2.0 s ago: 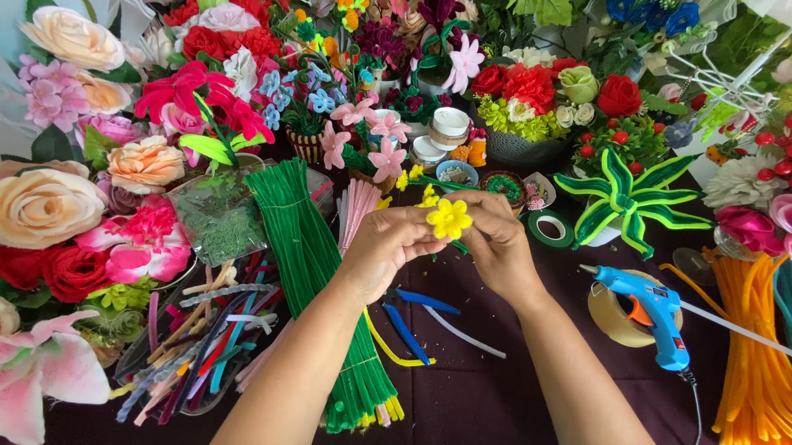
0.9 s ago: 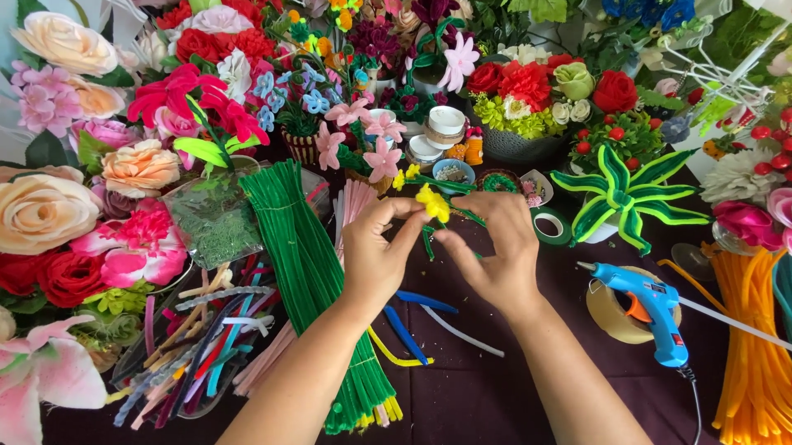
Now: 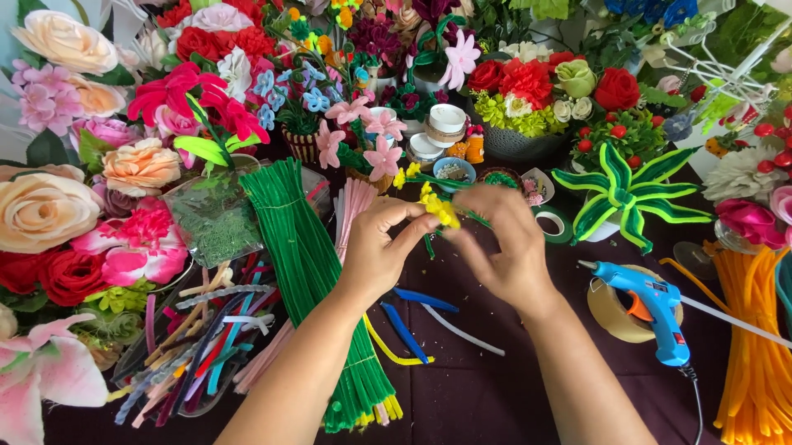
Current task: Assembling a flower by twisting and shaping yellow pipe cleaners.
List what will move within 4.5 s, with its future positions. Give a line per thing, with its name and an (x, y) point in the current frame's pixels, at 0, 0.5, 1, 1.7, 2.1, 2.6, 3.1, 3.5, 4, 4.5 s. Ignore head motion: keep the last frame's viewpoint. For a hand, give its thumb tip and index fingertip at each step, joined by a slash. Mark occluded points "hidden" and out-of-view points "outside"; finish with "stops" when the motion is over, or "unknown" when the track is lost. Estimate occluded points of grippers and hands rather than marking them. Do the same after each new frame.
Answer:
yellow pipe-cleaner flower with green stem: (439, 209) (457, 258) (456, 268) (450, 212) (436, 221) (435, 218) (431, 208) (431, 213) (433, 213) (432, 219)
left hand: (438, 217)/(436, 219) (453, 257)/(447, 272) (450, 268)/(443, 282) (419, 209)/(429, 189) (436, 227)/(437, 212) (429, 223)/(432, 212) (426, 217)/(429, 208) (431, 220)/(433, 206) (431, 223)/(431, 213) (434, 225)/(432, 214)
right hand: (446, 226)/(456, 202) (448, 273)/(441, 262) (445, 284)/(440, 273) (460, 217)/(461, 195) (450, 218)/(446, 210) (448, 208)/(440, 209) (435, 215)/(434, 213) (448, 215)/(447, 216) (448, 212)/(445, 218) (446, 212)/(442, 221)

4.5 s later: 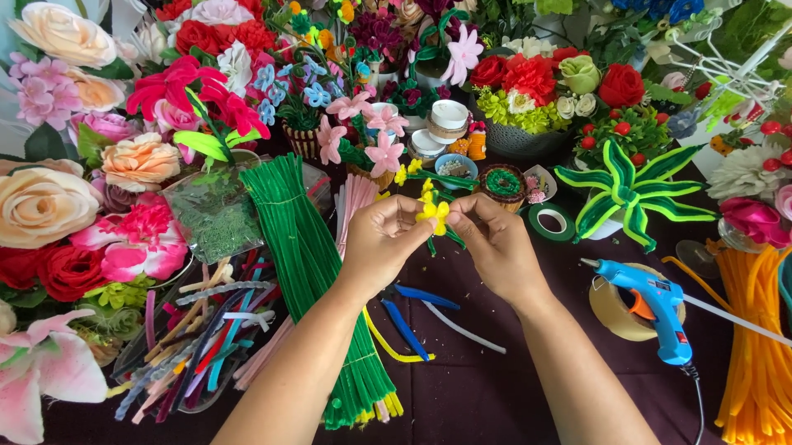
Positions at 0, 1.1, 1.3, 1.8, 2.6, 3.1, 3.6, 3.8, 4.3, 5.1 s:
yellow pipe-cleaner flower with green stem: (434, 216) (436, 210) (437, 212) (431, 207) (439, 209) (439, 207) (444, 208) (440, 209) (448, 230) (442, 213)
left hand: (437, 222)/(434, 211) (435, 218)/(436, 205) (436, 217)/(440, 208) (432, 217)/(432, 201) (434, 212)/(431, 200) (424, 205)/(425, 195) (436, 214)/(444, 201) (434, 210)/(439, 210) (440, 225)/(446, 242) (439, 207)/(435, 225)
right hand: (449, 209)/(445, 218) (456, 207)/(447, 213) (441, 221)/(436, 204) (465, 205)/(455, 200) (451, 209)/(445, 221) (458, 209)/(452, 216) (457, 212)/(448, 217) (450, 215)/(444, 227) (467, 215)/(455, 223) (429, 234)/(453, 206)

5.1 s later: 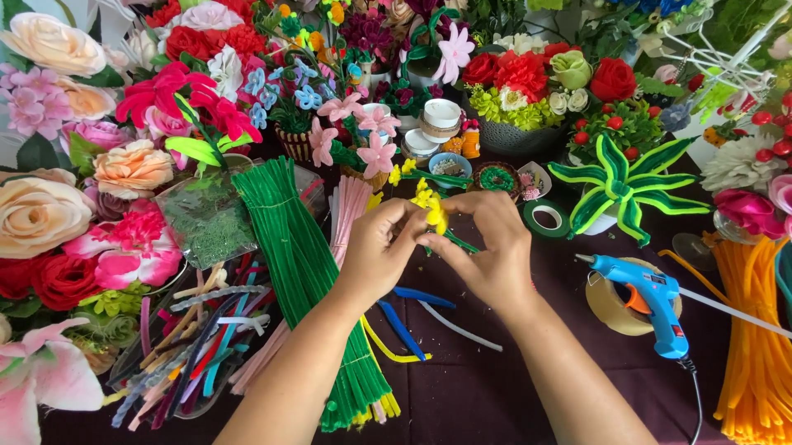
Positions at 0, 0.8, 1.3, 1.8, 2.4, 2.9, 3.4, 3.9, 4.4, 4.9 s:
left hand: (430, 207)/(427, 225) (428, 207)/(429, 221) (425, 216)/(428, 243) (424, 214)/(423, 243) (433, 217)/(428, 212) (430, 223)/(430, 212) (427, 222)/(427, 214) (431, 222)/(428, 215) (437, 230)/(438, 226) (435, 227)/(435, 222)
right hand: (421, 235)/(444, 205) (439, 219)/(446, 208) (451, 215)/(440, 211) (449, 213)/(443, 221) (455, 206)/(445, 209) (448, 210)/(442, 218) (447, 212)/(444, 219) (446, 215)/(440, 225) (447, 210)/(444, 212) (442, 216)/(438, 224)

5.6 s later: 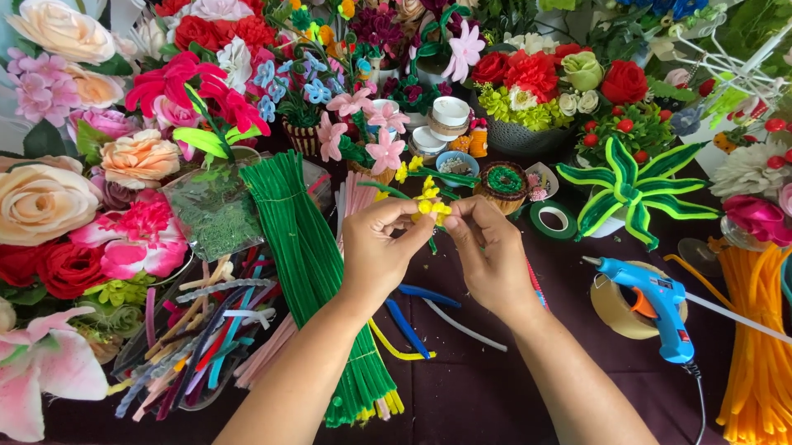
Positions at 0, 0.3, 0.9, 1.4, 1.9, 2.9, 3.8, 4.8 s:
right hand: (450, 214)/(447, 225) (457, 209)/(450, 214) (450, 207)/(445, 213) (454, 211)/(449, 223) (452, 210)/(450, 216) (448, 220)/(446, 223) (458, 211)/(451, 225) (422, 227)/(418, 228)

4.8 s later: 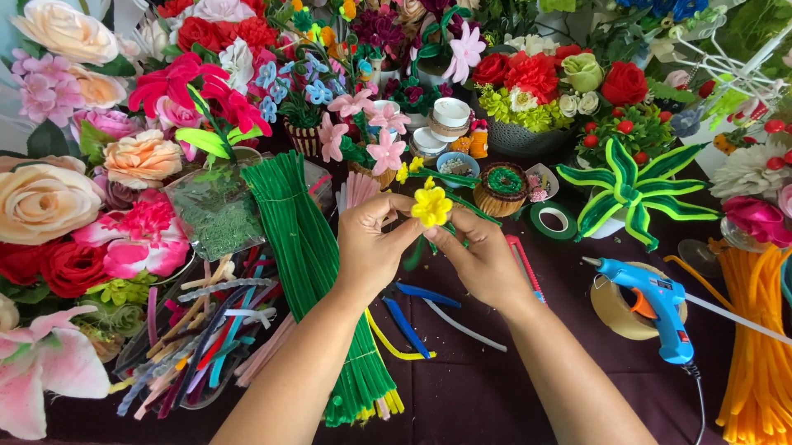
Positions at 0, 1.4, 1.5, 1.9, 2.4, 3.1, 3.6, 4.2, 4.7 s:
yellow pipe-cleaner flower with green stem: (432, 206) (387, 176) (399, 184) (427, 204) (379, 179) (366, 187) (353, 181) (361, 185) (361, 185)
yellow pipe-cleaner flower with white center: hidden (451, 198) (458, 198) (448, 211) (456, 200) (416, 184) (426, 196) stops
blue-handled pliers: (402, 304) (402, 304) (402, 304) (402, 304) (402, 304) (402, 304) (402, 304) (406, 276) (415, 277)
left hand: (433, 216)/(427, 209) (404, 185)/(395, 185) (418, 191)/(408, 190) (426, 205)/(423, 205) (418, 197)/(410, 192) (415, 196)/(418, 180) (404, 187)/(396, 170) (412, 190)/(411, 175) (413, 190)/(411, 174)
right hand: (422, 228)/(419, 229) (456, 206)/(453, 202) (455, 208)/(454, 203) (444, 213)/(446, 212) (440, 216)/(438, 205) (423, 231)/(419, 228) (437, 255)/(440, 235) (429, 274)/(431, 263) (438, 299)/(430, 285)

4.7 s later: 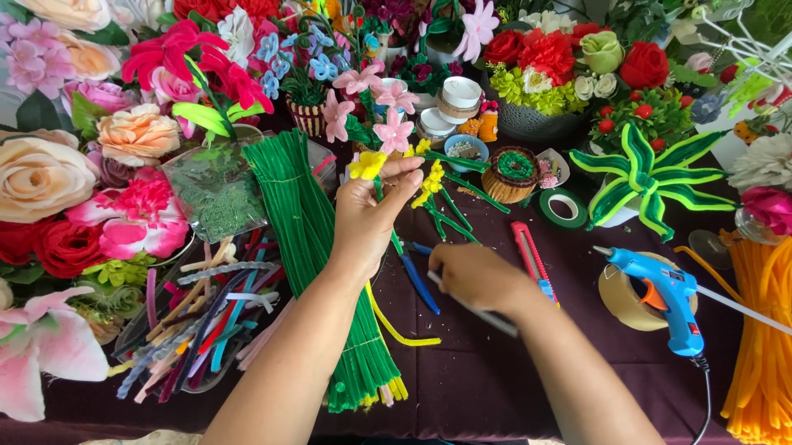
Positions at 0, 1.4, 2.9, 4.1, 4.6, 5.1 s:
yellow pipe-cleaner flower with green stem: (368, 166) (407, 194) (409, 195) (409, 199) (413, 202) (404, 199)
white pipe cleaner: (476, 311) (461, 195) (465, 193) (464, 197) (460, 202) (457, 197)
left hand: (422, 172)/(420, 155) (446, 204)/(448, 192) (448, 203)/(450, 197) stops
right hand: (443, 285)/(434, 271) (457, 195)/(453, 198) (459, 192)/(455, 192) (460, 193)/(452, 194) (462, 196)/(460, 198) (467, 192)/(464, 183)

